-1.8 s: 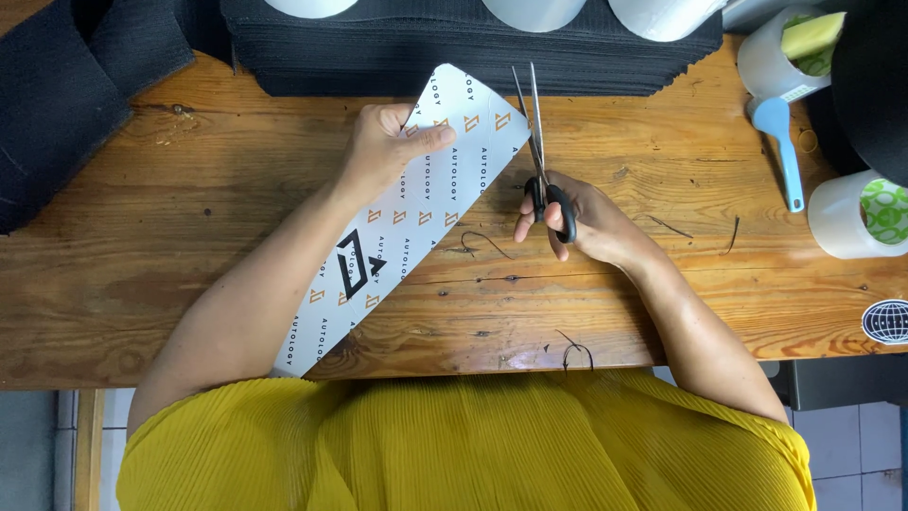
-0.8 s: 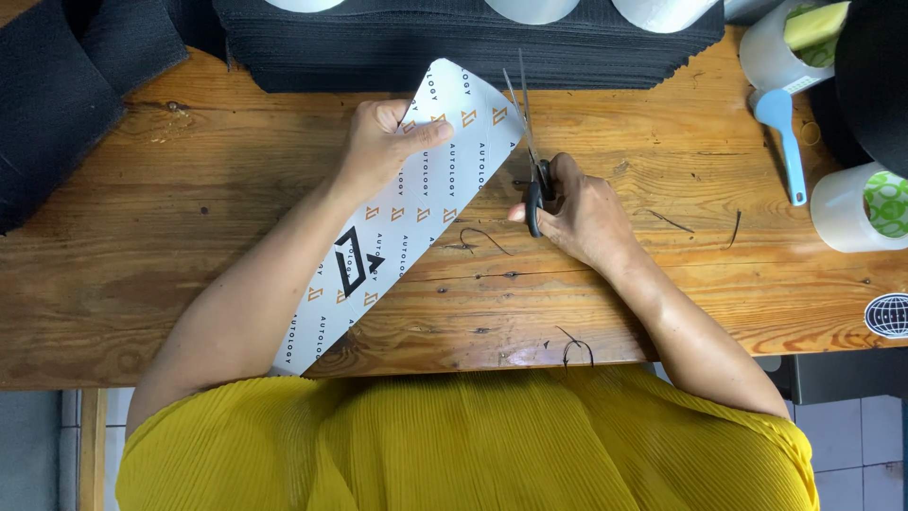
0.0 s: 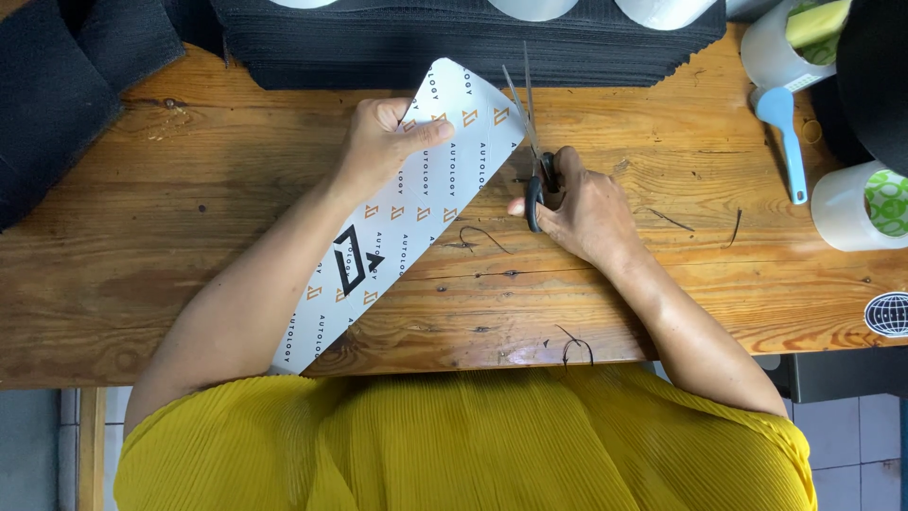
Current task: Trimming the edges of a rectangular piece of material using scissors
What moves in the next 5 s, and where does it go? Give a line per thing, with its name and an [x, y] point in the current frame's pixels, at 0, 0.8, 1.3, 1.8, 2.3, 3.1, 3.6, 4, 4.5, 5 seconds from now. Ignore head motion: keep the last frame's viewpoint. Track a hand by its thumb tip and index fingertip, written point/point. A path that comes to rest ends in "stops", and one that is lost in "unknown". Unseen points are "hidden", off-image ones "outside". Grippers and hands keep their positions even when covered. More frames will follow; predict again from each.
black-handled scissors: [535, 148] [556, 143] [540, 151] [538, 150] [538, 148] [541, 145] [567, 141] [540, 154] stops
left hand: [460, 126]/[442, 145] [452, 128]/[446, 127] [452, 129]/[451, 125] [452, 130]/[448, 128] [451, 129]/[451, 123] [451, 127]/[441, 135] [452, 131]/[446, 129] [455, 133]/[436, 144] [453, 130]/[425, 145] [454, 132]/[440, 139]
right hand: [512, 205]/[553, 183] [540, 192]/[552, 188] [522, 211]/[563, 187] [519, 206]/[561, 188] [515, 205]/[561, 189] [519, 200]/[569, 189] [565, 193]/[551, 196] [535, 209]/[541, 204] [526, 213]/[568, 186] [522, 210]/[563, 181]

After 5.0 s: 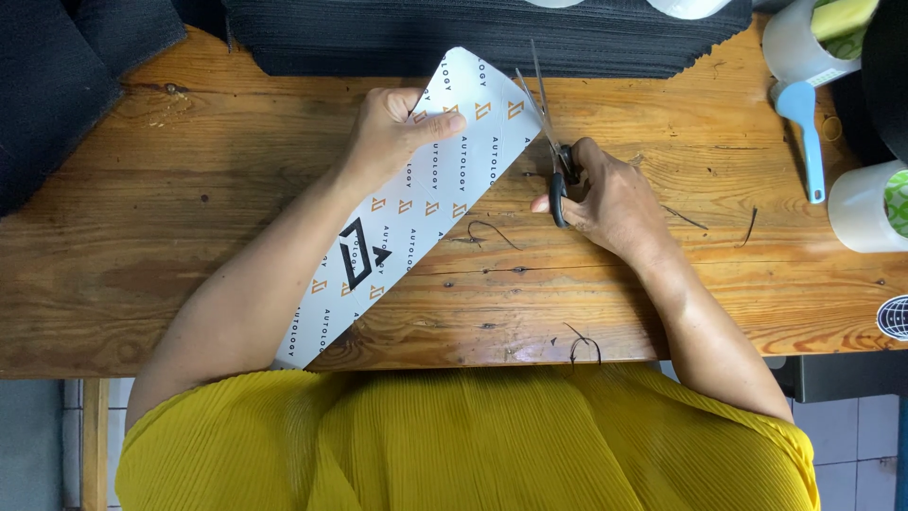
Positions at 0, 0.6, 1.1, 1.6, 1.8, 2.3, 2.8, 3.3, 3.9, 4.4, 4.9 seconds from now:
black-handled scissors: [553, 143] [551, 140] [549, 142] [550, 141] [549, 141] [551, 139] [609, 119] [593, 126] [585, 145] [611, 122] [633, 118]
left hand: [463, 124]/[449, 131] [464, 120]/[453, 127] [463, 122]/[453, 126] [462, 122]/[451, 129] [462, 123]/[459, 119] [463, 121]/[455, 126] [466, 124]/[457, 127] [470, 128]/[451, 139] [471, 129]/[429, 142] [469, 128]/[435, 142] [479, 139]/[461, 151]
right hand: [532, 205]/[574, 176] [530, 201]/[576, 172] [529, 204]/[574, 177] [526, 201]/[576, 179] [523, 201]/[575, 180] [532, 190]/[575, 184] [580, 172]/[578, 117] [576, 183]/[552, 118] [560, 200]/[556, 136] [568, 162]/[590, 133] [560, 151]/[583, 131]

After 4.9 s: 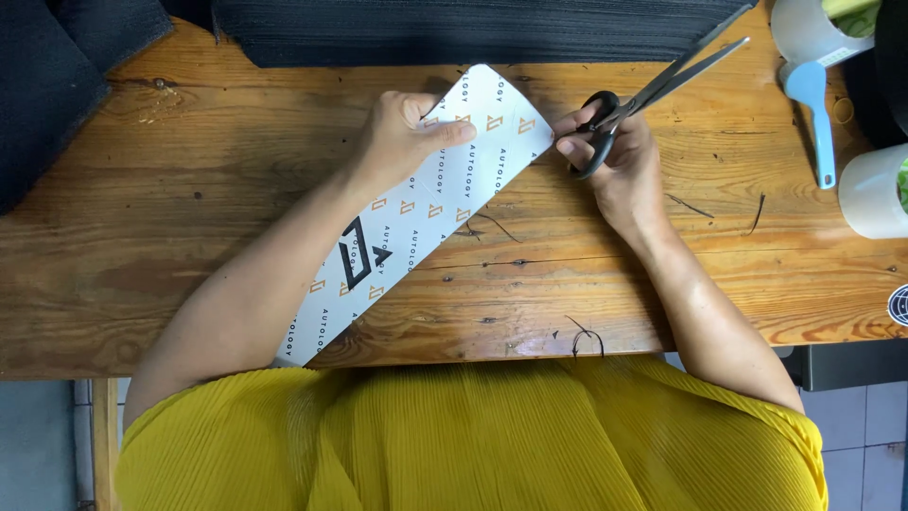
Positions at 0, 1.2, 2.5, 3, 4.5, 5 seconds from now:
black-handled scissors: [633, 105] [619, 122] [558, 161] [554, 157] [589, 129] [637, 96]
left hand: [474, 131]/[456, 143] [481, 140]/[428, 151] [461, 124]/[443, 138] [458, 124]/[441, 138] [467, 127]/[423, 142] [475, 134]/[437, 148]
right hand: [558, 141]/[582, 120] [568, 144]/[594, 124] [541, 208]/[553, 196] [540, 205]/[558, 196] [567, 182]/[581, 175] [564, 133]/[584, 121]

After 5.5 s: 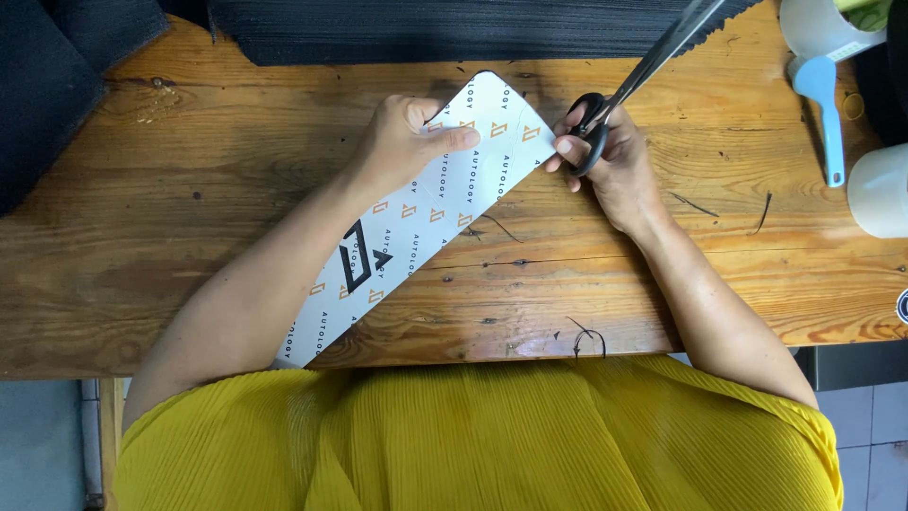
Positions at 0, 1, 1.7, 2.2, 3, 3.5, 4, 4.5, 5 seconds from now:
black-handled scissors: [621, 94] [623, 93] [643, 121] [644, 135] [654, 120] [652, 129] [647, 97] [632, 100] [638, 96]
right hand: [556, 140]/[569, 120] [560, 140]/[578, 122] [576, 141]/[603, 132] [572, 153]/[596, 137] [585, 149]/[604, 135] [582, 154]/[607, 138] [598, 138]/[614, 126] [563, 136]/[593, 117] [570, 126]/[598, 113]

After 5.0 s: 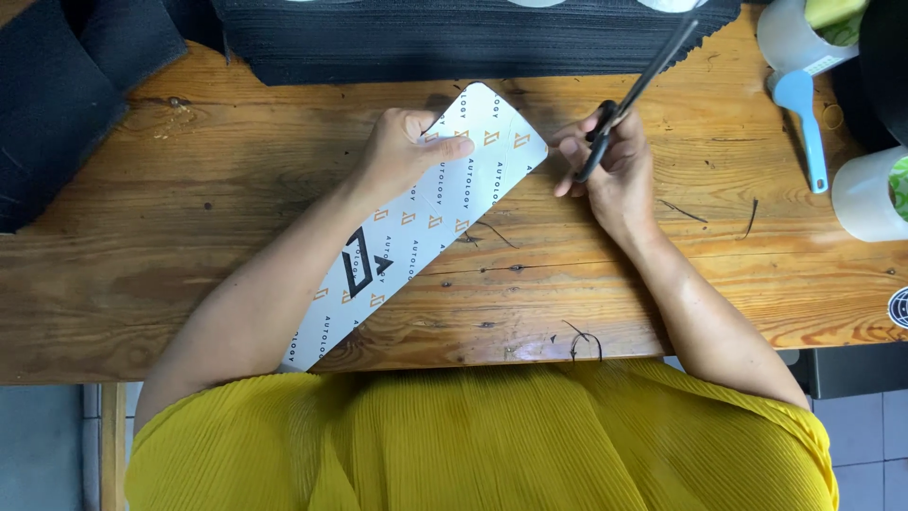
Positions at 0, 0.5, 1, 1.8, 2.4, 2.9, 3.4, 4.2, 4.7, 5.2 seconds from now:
black-handled scissors: [624, 108] [593, 117] [613, 109] [606, 108] [633, 114] [623, 112] [547, 162] [552, 161] [561, 154] [552, 160]
left hand: [472, 148]/[436, 165] [473, 145]/[442, 165] [470, 146]/[443, 164] [472, 147]/[439, 165] [469, 146]/[436, 165] [471, 136]/[446, 159] [473, 134]/[449, 151] [469, 135]/[451, 149] [466, 138]/[454, 147] [464, 138]/[439, 155]
right hand: [562, 136]/[587, 124] [567, 150]/[591, 140] [578, 138]/[593, 133] [576, 142]/[578, 142] [596, 149]/[588, 142] [590, 156]/[589, 149] [539, 209]/[559, 201] [537, 206]/[545, 207] [548, 197]/[554, 199] [544, 213]/[565, 203]

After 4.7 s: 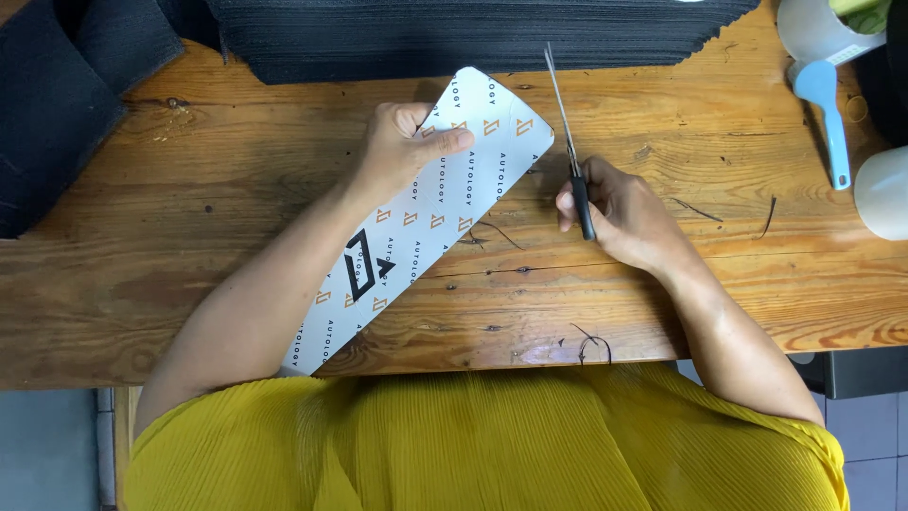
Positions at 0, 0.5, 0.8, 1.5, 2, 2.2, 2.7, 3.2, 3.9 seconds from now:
black-handled scissors: [572, 152] [562, 158] [558, 159] [557, 157] [557, 156] [556, 152] [611, 112] [655, 132] [659, 135]
left hand: [472, 137]/[460, 145] [471, 136]/[445, 155] [465, 136]/[438, 154] [464, 137]/[445, 152] [465, 135]/[447, 149] [465, 137]/[446, 150] [474, 144]/[450, 153] [486, 151]/[448, 156] [521, 162]/[477, 158]
right hand: [558, 197]/[564, 198] [554, 214]/[575, 202] [550, 213]/[582, 202] [547, 212]/[580, 202] [545, 208]/[574, 206] [545, 206]/[575, 207] [592, 160]/[616, 160] [677, 158]/[697, 130] [662, 112]/[655, 99]

